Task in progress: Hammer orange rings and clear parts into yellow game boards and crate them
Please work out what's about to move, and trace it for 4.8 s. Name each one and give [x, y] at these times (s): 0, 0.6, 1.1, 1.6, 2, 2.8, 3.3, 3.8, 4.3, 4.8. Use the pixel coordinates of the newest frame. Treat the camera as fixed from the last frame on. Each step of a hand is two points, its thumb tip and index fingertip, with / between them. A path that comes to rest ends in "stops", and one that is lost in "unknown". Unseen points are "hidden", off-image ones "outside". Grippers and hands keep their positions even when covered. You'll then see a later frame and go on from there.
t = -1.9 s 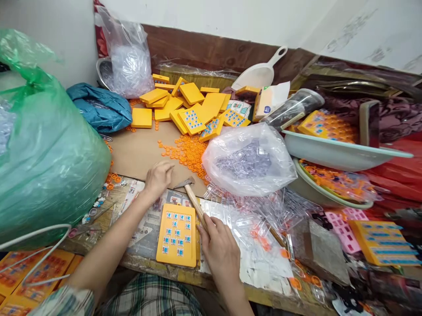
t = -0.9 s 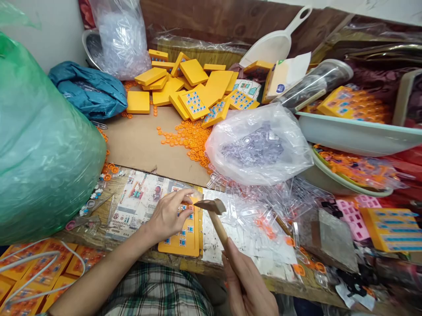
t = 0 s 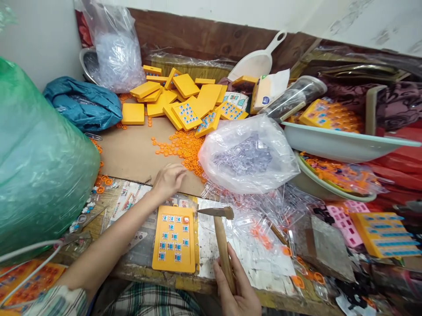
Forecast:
wooden-handled hammer: [222, 246] [224, 248] [213, 253] [214, 254] [204, 248] [226, 247] [222, 245] [201, 250] [202, 247] [222, 241]
left hand: [184, 177]/[188, 175] [187, 173]/[189, 172] [177, 212]/[184, 197] [176, 220]/[178, 199] [176, 221]/[178, 199] [187, 177]/[190, 179] [180, 175]/[183, 174] [170, 218]/[175, 202] [169, 218]/[173, 198] [190, 185]/[196, 185]
right hand: [217, 265]/[223, 244] [216, 263]/[225, 243] [212, 273]/[216, 250] [216, 276]/[215, 251] [211, 271]/[206, 244] [218, 261]/[227, 243] [216, 259]/[225, 239] [205, 274]/[205, 250] [209, 271]/[201, 245] [215, 255]/[224, 237]

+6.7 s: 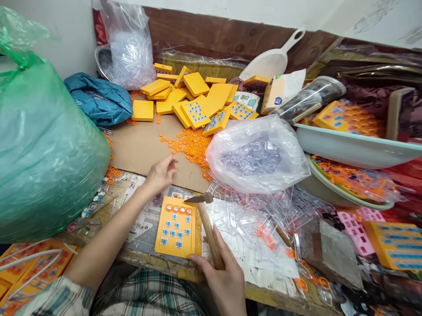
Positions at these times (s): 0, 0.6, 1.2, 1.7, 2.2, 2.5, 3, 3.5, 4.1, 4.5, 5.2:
wooden-handled hammer: [210, 233] [213, 252] [221, 252] [221, 250] [222, 252] [215, 250] [230, 246] [225, 248] [205, 253] [225, 244] [226, 246]
orange ring: hidden hidden hidden hidden hidden hidden hidden [182, 204] [178, 222] stops
left hand: [172, 172]/[177, 166] [188, 220]/[193, 200] [186, 220]/[193, 198] [185, 220]/[193, 198] [186, 219]/[191, 197] [185, 218]/[191, 196] [176, 172]/[181, 170] [180, 199]/[186, 189] [176, 223]/[180, 206] [185, 174]/[189, 172] [187, 179]/[195, 174]
right hand: [200, 251]/[214, 226] [221, 279]/[220, 255] [224, 277]/[224, 254] [226, 278]/[224, 251] [226, 281]/[223, 255] [222, 275]/[219, 248] [225, 266]/[233, 246] [222, 267]/[228, 246] [218, 281]/[210, 255] [220, 261]/[227, 243] [220, 262]/[228, 244]

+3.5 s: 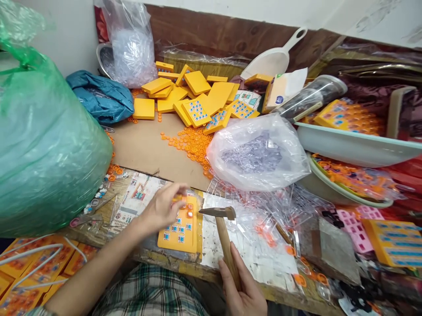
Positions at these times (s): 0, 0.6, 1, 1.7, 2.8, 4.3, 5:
wooden-handled hammer: [226, 245] [206, 249] [226, 241] [227, 243] [199, 260] [215, 259] [229, 244]
orange ring: [184, 201] [179, 218] stops
left hand: [181, 196]/[188, 186] [178, 220]/[181, 203] [186, 172]/[191, 170] [189, 177]/[196, 172] [164, 226]/[168, 205] [172, 232]/[180, 222] [166, 164]/[168, 157]
right hand: [222, 263]/[229, 243] [219, 276]/[211, 250] [221, 258]/[228, 240] [221, 258]/[229, 241] [208, 283]/[203, 260] [217, 281]/[220, 261] [224, 264]/[231, 246]

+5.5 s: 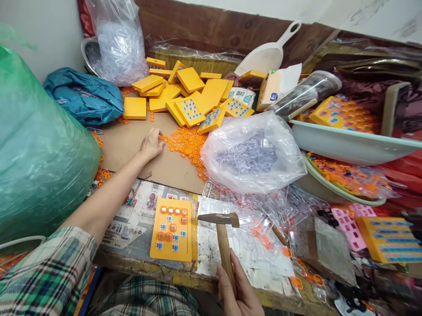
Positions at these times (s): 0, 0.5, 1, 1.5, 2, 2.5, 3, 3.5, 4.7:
wooden-handled hammer: [224, 248] [224, 250] [223, 252] [208, 274] [202, 266] [198, 267] [199, 267] [197, 277] [217, 244]
orange ring: hidden hidden [162, 157] [165, 188] [171, 236] [173, 237] stops
orange ring: hidden hidden hidden hidden hidden hidden [176, 156] [158, 246] [159, 244]
left hand: [163, 141]/[163, 137] [167, 154]/[169, 152] [162, 159]/[168, 158] [172, 239]/[182, 214] [172, 236]/[177, 207] [169, 236]/[176, 205] [183, 154]/[182, 150] [155, 245]/[165, 230] [170, 150]/[170, 145]

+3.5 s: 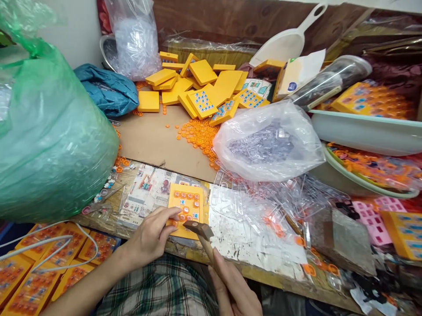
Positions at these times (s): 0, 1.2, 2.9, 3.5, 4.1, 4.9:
wooden-handled hammer: [211, 254] [229, 228] [224, 223] [203, 233] [209, 235] [203, 234]
left hand: [170, 225]/[180, 212] [183, 141]/[183, 137] [137, 185]/[148, 175] [179, 204]/[182, 205] [176, 203]/[180, 203] [172, 208]/[181, 195]
right hand: [217, 275]/[215, 249] [223, 226]/[231, 210] [217, 230]/[230, 210] [208, 250]/[205, 224] [211, 249]/[208, 224] [208, 248]/[205, 221]

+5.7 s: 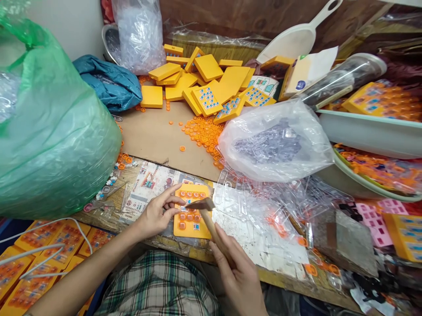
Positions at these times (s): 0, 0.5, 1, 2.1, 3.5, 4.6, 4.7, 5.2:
wooden-handled hammer: [216, 235] [219, 231] [191, 177] stops
yellow game board: [193, 212] [191, 208] [170, 205] [191, 213] [186, 215] [178, 208] [178, 207] [181, 203]
orange ring: [203, 196] [203, 196] [181, 185] [207, 199] hidden [189, 188] [189, 188] [193, 185]
orange ring: [196, 195] [196, 195] [173, 185] [197, 201] hidden [181, 189] [180, 188] [184, 186]
orange ring: [190, 194] [190, 194] [165, 185] [188, 202] hidden [173, 188] [173, 188] [177, 186]
orange ring: [183, 194] [183, 194] [158, 185] [179, 204] hidden [165, 188] [166, 187] [169, 186]
orange ring: [201, 200] [201, 200] [181, 194] hidden hidden [189, 197] [188, 196] [193, 195]
orange ring: [191, 206] [191, 206] [169, 203] hidden hidden [177, 206] [177, 204] [181, 205]
orange ring: [181, 212] [181, 212] hidden hidden hidden [164, 216] [165, 215] [170, 215]
orange ring: [188, 214] [188, 214] [165, 212] hidden hidden [172, 216] [173, 216] [178, 214]
orange ring: [195, 214] [195, 214] [173, 212] hidden hidden [181, 216] [180, 214] [187, 215]
orange ring: [182, 226] [182, 226] [156, 221] hidden hidden [164, 226] hidden hidden
clear plastic strip: hidden hidden hidden [203, 219] [182, 204] [177, 198] [177, 196] [180, 195]
left hand: [177, 208]/[180, 184] [187, 197]/[177, 183] [169, 200]/[165, 189] [191, 219]/[185, 204] [174, 200]/[180, 193] [170, 197]/[173, 190] [174, 208]/[174, 192] [179, 226]/[178, 188]
right hand: [217, 244]/[216, 219] [211, 218]/[215, 201] [220, 181]/[212, 173] [204, 221]/[210, 218] [198, 214]/[181, 204] [224, 173]/[214, 173] [223, 174]/[213, 172] [194, 228]/[188, 228]

